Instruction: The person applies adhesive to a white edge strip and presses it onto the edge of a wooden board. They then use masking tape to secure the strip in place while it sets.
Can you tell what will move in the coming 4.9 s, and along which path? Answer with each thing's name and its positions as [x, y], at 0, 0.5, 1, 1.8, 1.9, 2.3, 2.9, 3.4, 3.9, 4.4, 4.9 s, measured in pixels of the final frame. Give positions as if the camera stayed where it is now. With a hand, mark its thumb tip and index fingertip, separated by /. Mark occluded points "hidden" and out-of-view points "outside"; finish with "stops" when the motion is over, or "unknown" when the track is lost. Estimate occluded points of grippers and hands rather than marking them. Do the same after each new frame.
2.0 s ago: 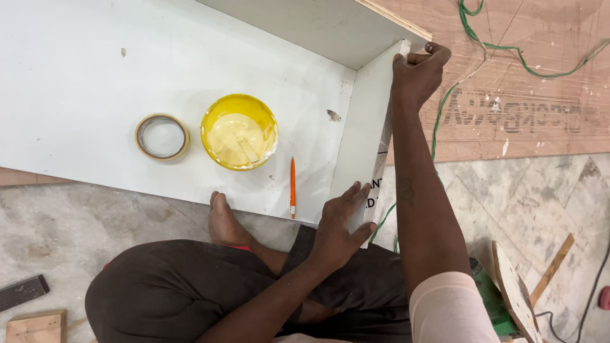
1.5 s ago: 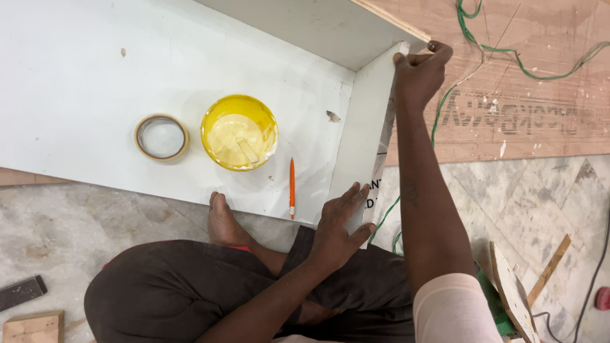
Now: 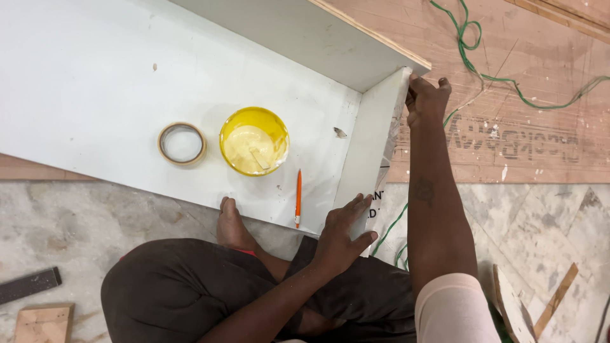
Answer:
white edge strip with black lettering: [387, 160] [382, 158] [383, 161] [379, 155] [379, 157] [381, 156] [383, 158] [380, 153] [377, 147] [377, 144] [380, 152]
left hand: [375, 239]/[367, 199] [372, 234]/[355, 190] [371, 237]/[351, 189] [369, 229]/[345, 183] [370, 229]/[344, 183] [371, 231]/[345, 184] [371, 231]/[345, 184] [370, 228]/[343, 181] [366, 224]/[338, 177] [366, 227]/[336, 180] [367, 237]/[337, 182]
right hand: [413, 78]/[443, 82] [401, 68]/[436, 73] [401, 71]/[440, 72] [392, 81]/[427, 82] [388, 99]/[422, 95] [390, 119]/[424, 111] [402, 71]/[434, 78] [383, 122]/[418, 115] [368, 172]/[399, 158] [370, 149]/[401, 136] [373, 167]/[409, 150]

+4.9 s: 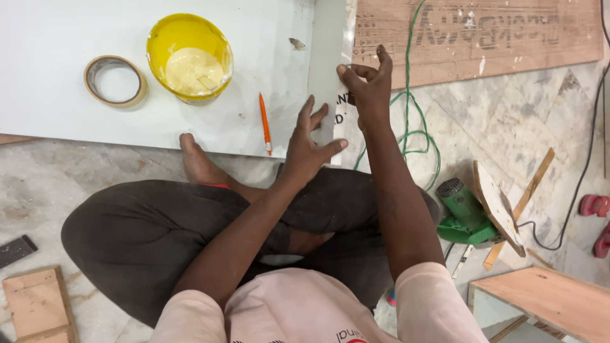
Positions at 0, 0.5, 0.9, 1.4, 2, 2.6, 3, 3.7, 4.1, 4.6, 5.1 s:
white edge strip with black lettering: [347, 52] [346, 60] [342, 63] [342, 73] [343, 73] [344, 67] [343, 64] [342, 68] stops
left hand: [346, 145]/[308, 96] [336, 172]/[315, 114] [329, 155]/[331, 117] [324, 140]/[330, 102] [321, 150]/[330, 114] [322, 156]/[328, 121] [321, 155]/[329, 126] [322, 157]/[330, 125] [318, 157]/[326, 128] [319, 159]/[328, 131] [328, 142]/[326, 118]
right hand: [342, 70]/[381, 50] [337, 127]/[367, 105] [347, 113]/[374, 90] [352, 131]/[372, 104] [355, 141]/[367, 110] [352, 142]/[365, 116] [353, 135]/[369, 116] [353, 141]/[377, 115] [344, 125]/[380, 103] [337, 111]/[376, 83] [338, 110]/[376, 85]

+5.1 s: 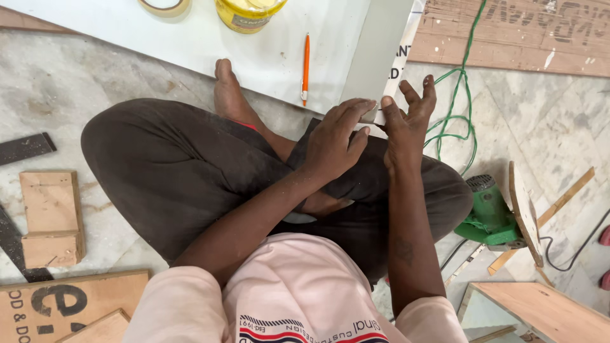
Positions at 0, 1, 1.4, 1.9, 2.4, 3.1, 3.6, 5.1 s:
white edge strip with black lettering: [402, 53] [405, 43] [414, 15] stops
yellow adhesive tub: [249, 10] [249, 10] [249, 10] [249, 10] [249, 10] outside outside outside
left hand: [366, 131]/[372, 103] [361, 144]/[369, 116] [304, 60]/[301, 22] [234, 33]/outside outside outside outside [291, 49]/[294, 80]
right hand: [384, 97]/[431, 79] [389, 90]/[432, 75] [397, 88]/[452, 57] [271, 45]/outside [285, 55]/[278, 6] [278, 37]/outside [278, 32]/[279, 12] [351, 45]/[327, 80]

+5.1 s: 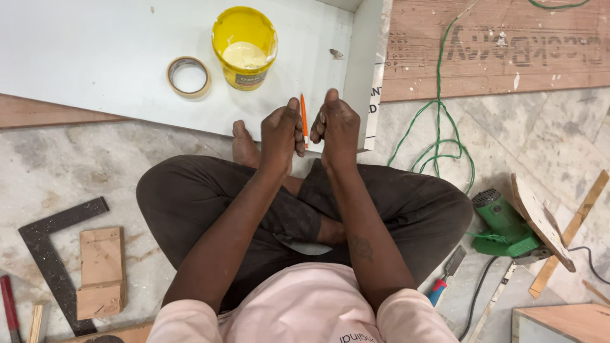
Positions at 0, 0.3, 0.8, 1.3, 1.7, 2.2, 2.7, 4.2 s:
left hand: [295, 103]/[301, 124] [365, 122]/[369, 118] [488, 97]/[486, 117] [500, 104]/[498, 97] [493, 97]/[489, 114] [509, 88]/[499, 107] [501, 101]/[496, 117] [471, 163]/[483, 141]
right hand: [334, 90]/[324, 118] [403, 125]/[389, 124] [466, 124]/[454, 123] [449, 129]/[481, 105] [436, 133]/[473, 106] [486, 140]/[479, 106] [493, 140]/[472, 108] [494, 131]/[470, 133]

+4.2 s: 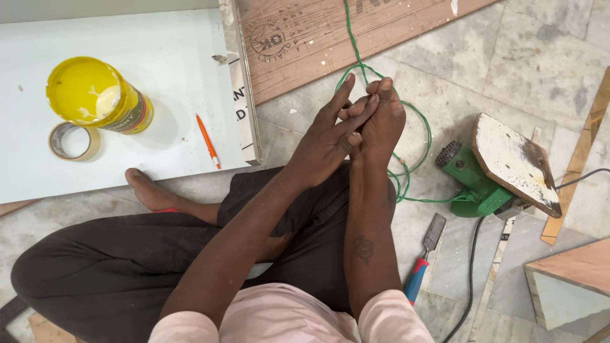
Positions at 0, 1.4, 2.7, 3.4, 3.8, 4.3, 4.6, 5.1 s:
left hand: [359, 135]/[375, 99] [364, 124]/[372, 94] [327, 77]/[343, 78] [330, 53]/[334, 81] [322, 54]/[348, 72] [337, 61]/[340, 56] [344, 46]/[344, 54] [361, 33]/[372, 27]
right hand: [392, 78]/[369, 89] [386, 76]/[369, 84] [357, 91]/[333, 75] [324, 116]/[334, 75] [337, 110]/[331, 67] [332, 110]/[338, 65] [337, 104]/[341, 62] [325, 99]/[346, 67]

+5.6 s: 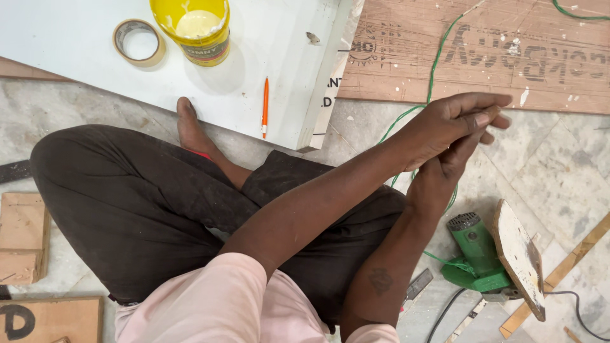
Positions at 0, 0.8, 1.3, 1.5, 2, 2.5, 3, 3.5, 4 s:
white edge strip with black lettering: [341, 59] [341, 59] [341, 59] [341, 59] [341, 59] [341, 59] [349, 62] [349, 66] [357, 64]
left hand: [487, 111]/[504, 99] [474, 86]/[470, 92] [449, 117]/[473, 121] [458, 118]/[477, 124] [489, 205]/[486, 149] [436, 193]/[444, 178] [339, 133]/[324, 93] [334, 139]/[321, 101] [333, 136]/[320, 100]
right hand: [432, 131]/[484, 115] [460, 139]/[477, 106] [472, 137]/[481, 103] [471, 139]/[494, 105] [535, 170]/[521, 125] [476, 123]/[469, 102] [329, 98]/[374, 74] [343, 40]/[385, 24] outside/[389, 2]

